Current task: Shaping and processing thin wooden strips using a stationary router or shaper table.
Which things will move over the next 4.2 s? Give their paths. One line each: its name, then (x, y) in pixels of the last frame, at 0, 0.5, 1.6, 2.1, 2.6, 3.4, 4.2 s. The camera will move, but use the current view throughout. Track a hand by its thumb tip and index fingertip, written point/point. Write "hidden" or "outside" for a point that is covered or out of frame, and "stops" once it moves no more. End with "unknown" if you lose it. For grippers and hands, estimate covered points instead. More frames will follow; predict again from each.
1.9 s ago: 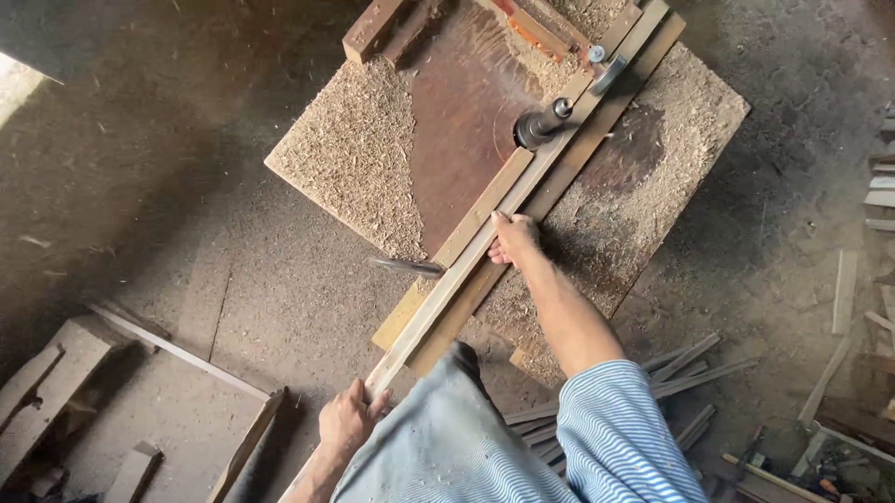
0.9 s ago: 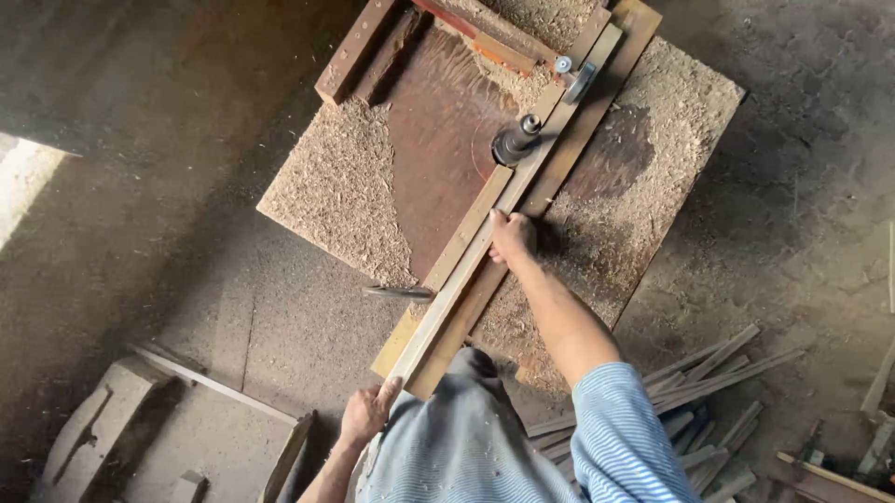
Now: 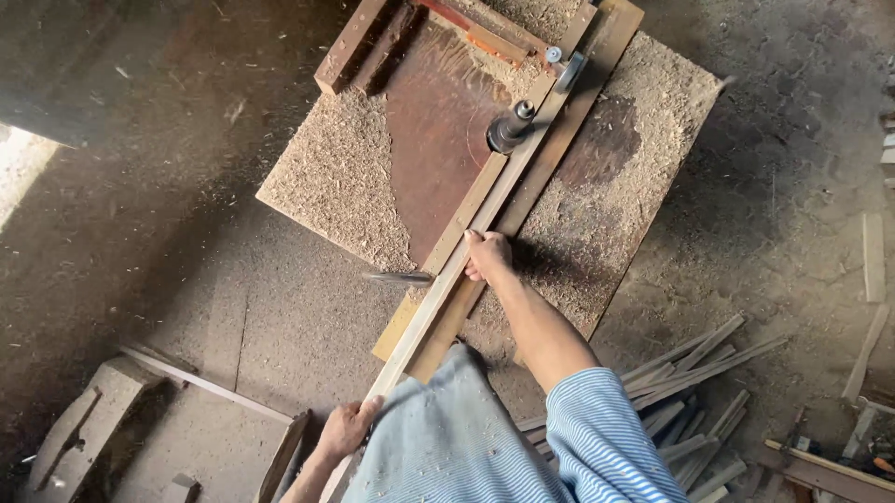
long pale wooden strip: (427, 313) (432, 310) (434, 307) (419, 330) (404, 359) (344, 454) (510, 496)
left hand: (380, 397)/(372, 415) (400, 357)/(393, 386) (402, 355)/(390, 384) (388, 378)/(384, 406) (378, 398)/(376, 418) (316, 502)/outside outside
right hand: (470, 232)/(472, 242) (487, 204)/(494, 218) (494, 196)/(498, 212) (478, 219)/(482, 234) (470, 237)/(473, 250) (412, 334)/(418, 348) outside/(465, 478)

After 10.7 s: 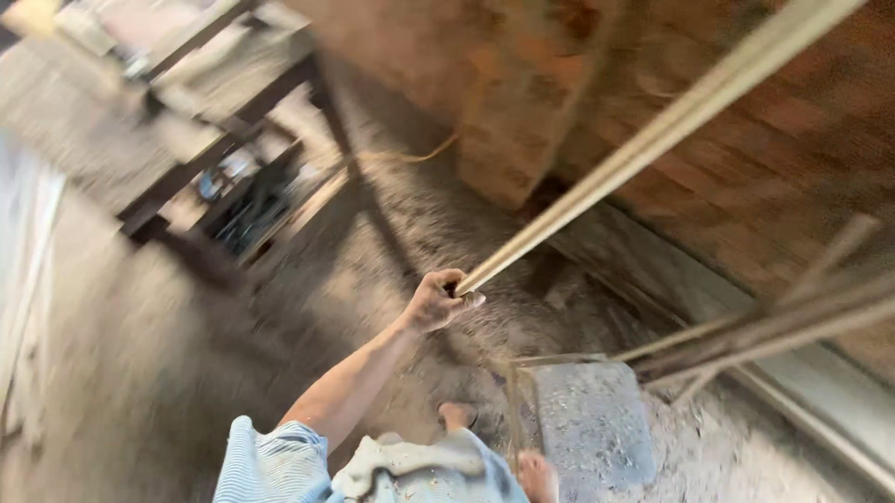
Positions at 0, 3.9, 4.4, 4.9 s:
long pale wooden strip with a jagged end: (629, 161) (202, 138) (204, 134) (249, 171)
left hand: (477, 295)/(469, 294) (171, 114)/(177, 116) (185, 117)/(188, 119) (171, 111)/(180, 116)
right hand: (515, 466)/(516, 451) (111, 148)/(126, 169) unknown

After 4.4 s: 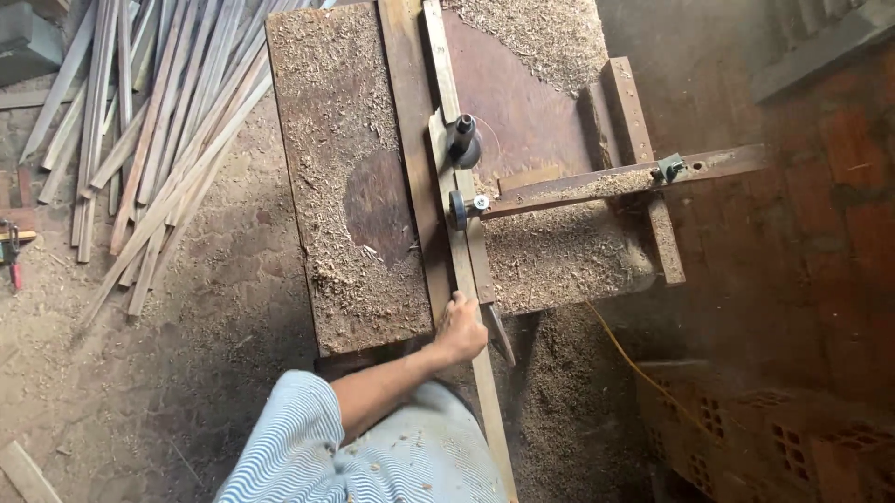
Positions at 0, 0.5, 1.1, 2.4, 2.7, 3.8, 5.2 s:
long pale wooden strip with a jagged end: (481, 363) (474, 336) (473, 305) (478, 261) (470, 252) (455, 224) (436, 136)
left hand: (475, 322)/(473, 310) (462, 280)/(466, 286) (476, 342)/(475, 314) (343, 244)/(343, 250) (380, 89)/(367, 100) (457, 26)/(423, 16) outside

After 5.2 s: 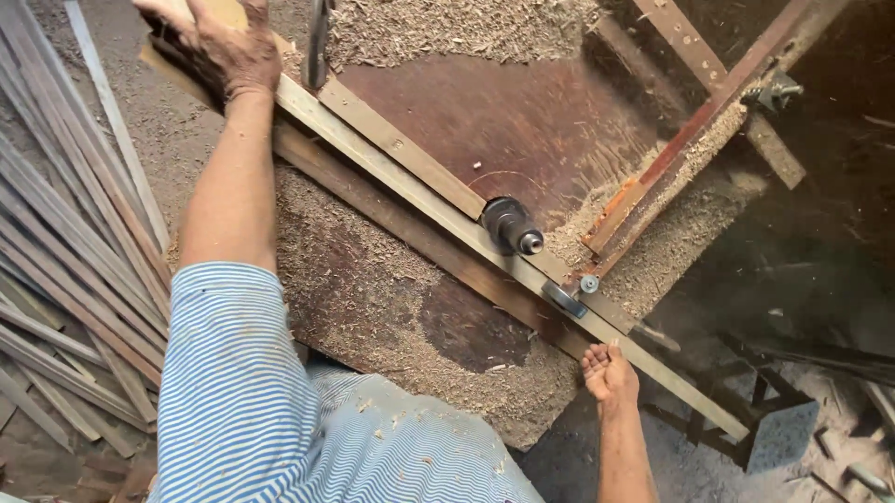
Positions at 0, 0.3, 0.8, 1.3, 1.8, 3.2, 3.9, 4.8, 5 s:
long pale wooden strip with a jagged end: (441, 212) (431, 200) (440, 209) (461, 228) (427, 206) (352, 143) (350, 148) (312, 111) (306, 121)
left hand: (251, 5)/outside outside (287, 42)/(230, 52) (395, 111)/(341, 112) (393, 94)/(315, 82) outside (397, 121)/(339, 120) (319, 39)/(253, 41) (307, 38)/(239, 41)
right hand: (617, 343)/(603, 349) (607, 335)/(592, 341) (596, 325)/(581, 330) (655, 375)/(641, 382) (643, 366)/(628, 372) (579, 315)/(563, 316) (621, 357)/(608, 359) (579, 327)/(566, 326) (577, 323)/(565, 322)

